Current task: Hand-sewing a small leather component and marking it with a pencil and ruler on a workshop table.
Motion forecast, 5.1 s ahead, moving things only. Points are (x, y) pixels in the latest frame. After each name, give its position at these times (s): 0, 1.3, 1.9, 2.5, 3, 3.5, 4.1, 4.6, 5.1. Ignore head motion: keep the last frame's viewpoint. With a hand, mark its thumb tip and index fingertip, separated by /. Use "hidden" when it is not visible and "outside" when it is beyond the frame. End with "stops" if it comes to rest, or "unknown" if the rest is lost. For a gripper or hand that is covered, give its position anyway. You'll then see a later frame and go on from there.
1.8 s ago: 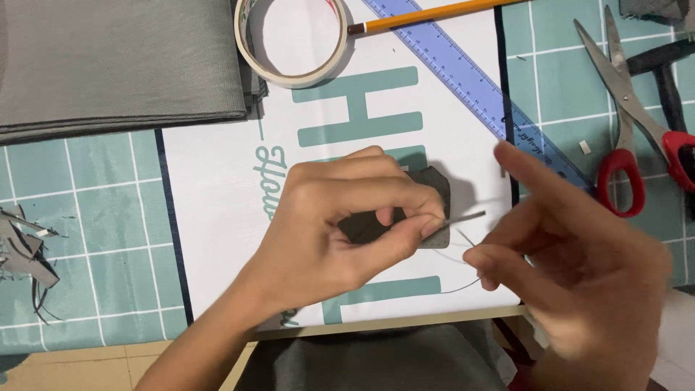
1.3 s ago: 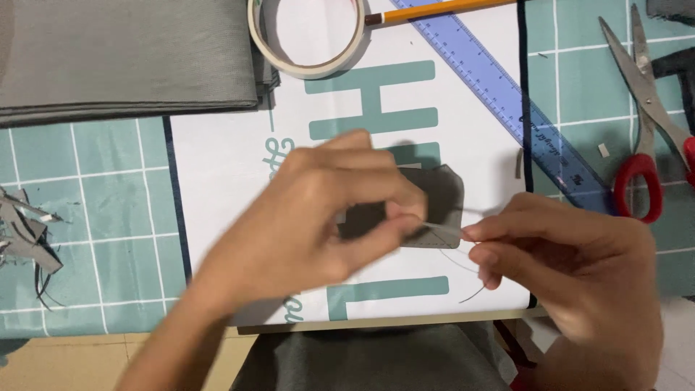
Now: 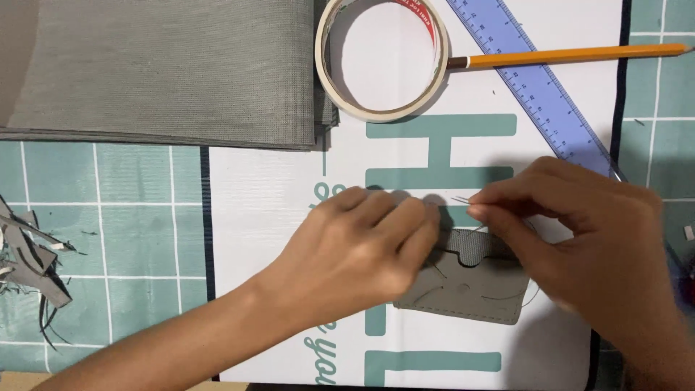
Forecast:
small grey leather strip: hidden hidden (449, 211) (441, 210) (433, 210) stops
sewing needle with thread: (462, 199) (475, 192) (464, 200) (470, 192) (471, 192) (434, 199) (429, 199) stops
left hand: (411, 209)/(410, 227) (405, 205)/(412, 239) (428, 192)/(398, 205) (421, 197)/(412, 230) (413, 224)/(401, 224) (388, 218)/(403, 211) (389, 224)/(402, 210) (386, 222)/(403, 210) (377, 212)/(409, 198)
right hand: (472, 202)/(481, 211) (490, 192)/(496, 200) (483, 199)/(486, 207) (489, 185)/(491, 193) (490, 188)/(491, 197) (497, 215)/(449, 187) (483, 197)/(449, 191) (504, 214)/(444, 190) (499, 204)/(444, 191)

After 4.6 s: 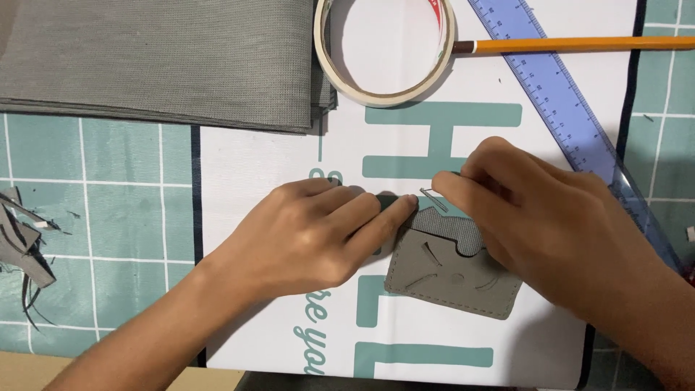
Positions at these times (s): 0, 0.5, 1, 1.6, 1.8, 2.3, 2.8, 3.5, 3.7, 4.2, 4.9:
left hand: (385, 210)/(402, 199) (375, 200)/(410, 187) (390, 210)/(413, 187) (399, 212)/(414, 186) (398, 210)/(412, 186) (395, 208)/(412, 186) (394, 214)/(410, 187) (390, 211)/(407, 189) (391, 215)/(405, 187) (393, 218)/(406, 187) (393, 223)/(410, 189)
right hand: (506, 208)/(446, 180) (502, 197)/(446, 181) (507, 204)/(445, 181) (503, 205)/(444, 184) (503, 205)/(442, 182) (505, 200)/(444, 184) (504, 212)/(444, 182) (494, 206)/(455, 182) (489, 190)/(454, 185) (491, 197)/(456, 179) (492, 195)/(459, 187)

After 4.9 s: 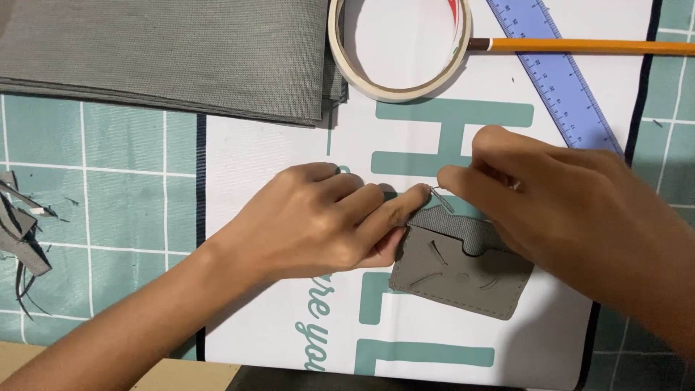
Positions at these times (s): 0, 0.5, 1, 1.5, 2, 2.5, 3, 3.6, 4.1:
small grey leather strip: (441, 200) (440, 201) (442, 203) (445, 206) (447, 209) (452, 217) (451, 221) (441, 198) (446, 204)
sewing needle with thread: (437, 187) (434, 189) (441, 192) (449, 195) (459, 199) (464, 211) (461, 216) (447, 196) (450, 205)
left hand: (402, 219)/(421, 185) (400, 213)/(419, 186) (397, 214)/(417, 187) (396, 218)/(382, 203) (425, 206)/(436, 191) (441, 214)/(454, 196) (438, 217)/(446, 214) (432, 198)/(438, 195) (435, 208)/(445, 182)
right hand: (501, 195)/(469, 185) (502, 202)/(471, 189) (503, 201)/(465, 190) (484, 195)/(498, 249) (474, 195)/(480, 195) (471, 224)/(522, 236) (464, 233)/(525, 257) (464, 198)/(456, 194) (463, 210)/(456, 210)

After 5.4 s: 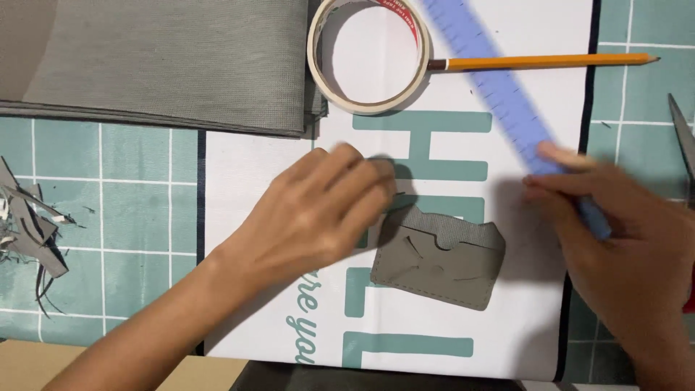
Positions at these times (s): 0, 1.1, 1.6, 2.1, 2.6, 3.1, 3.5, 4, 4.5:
blue plastic ruler: (505, 92) (472, 192) (472, 190) stops
left hand: (384, 187)/(381, 192) (450, 173)/(445, 157) (449, 172)/(442, 159) (440, 192)/(443, 154) (454, 173)/(454, 178) (457, 178)/(449, 186) (456, 180)/(450, 185) (456, 182)/(448, 187) (453, 179)/(443, 191)
right hand: (538, 188)/(528, 186) (494, 179)/(494, 195) (495, 176)/(488, 190) (493, 180)/(486, 186) (493, 183)/(489, 189) (495, 184)/(491, 185) stops

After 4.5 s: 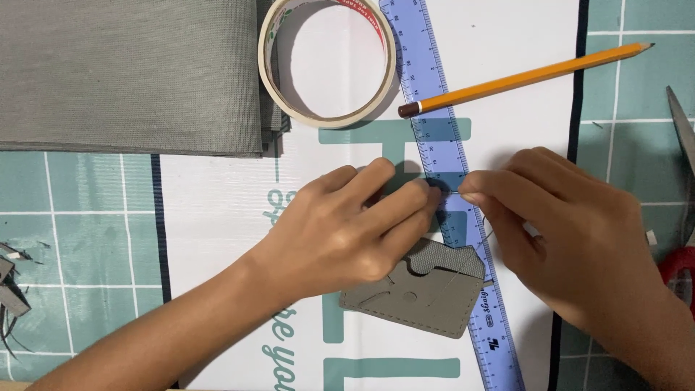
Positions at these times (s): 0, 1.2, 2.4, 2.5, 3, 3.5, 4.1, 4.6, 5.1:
left hand: (423, 192)/(413, 206) (419, 189)/(407, 212) (417, 187)/(406, 212) (418, 187)/(405, 212) (419, 187)/(409, 209) (418, 186)/(406, 211) (415, 184)/(405, 215) (403, 184)/(405, 211) (421, 193)/(415, 195)
right hand: (476, 191)/(469, 192) (476, 187)/(471, 187) (482, 187)/(469, 187) (483, 188)/(469, 186) (486, 188)/(470, 186) (484, 190)/(469, 184) (484, 190)/(469, 187) (482, 215)/(469, 204) (464, 203)/(485, 207)

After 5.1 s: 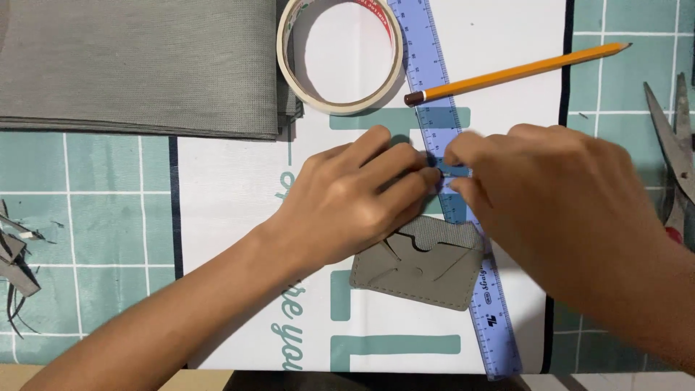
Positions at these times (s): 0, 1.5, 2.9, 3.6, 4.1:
small grey leather strip: hidden (461, 189) (449, 173) (449, 172) hidden
sewing needle with thread: (453, 176) (485, 188) (457, 173) (455, 172) (446, 172)
left hand: (429, 172)/(424, 174) (457, 185)/(451, 180) (426, 200)/(438, 170) (425, 200)/(438, 168) (424, 198)/(434, 174)
right hand: (466, 188)/(486, 190) (507, 194)/(500, 145) (471, 162)/(465, 165) (469, 159)/(464, 166) (463, 164)/(456, 178)

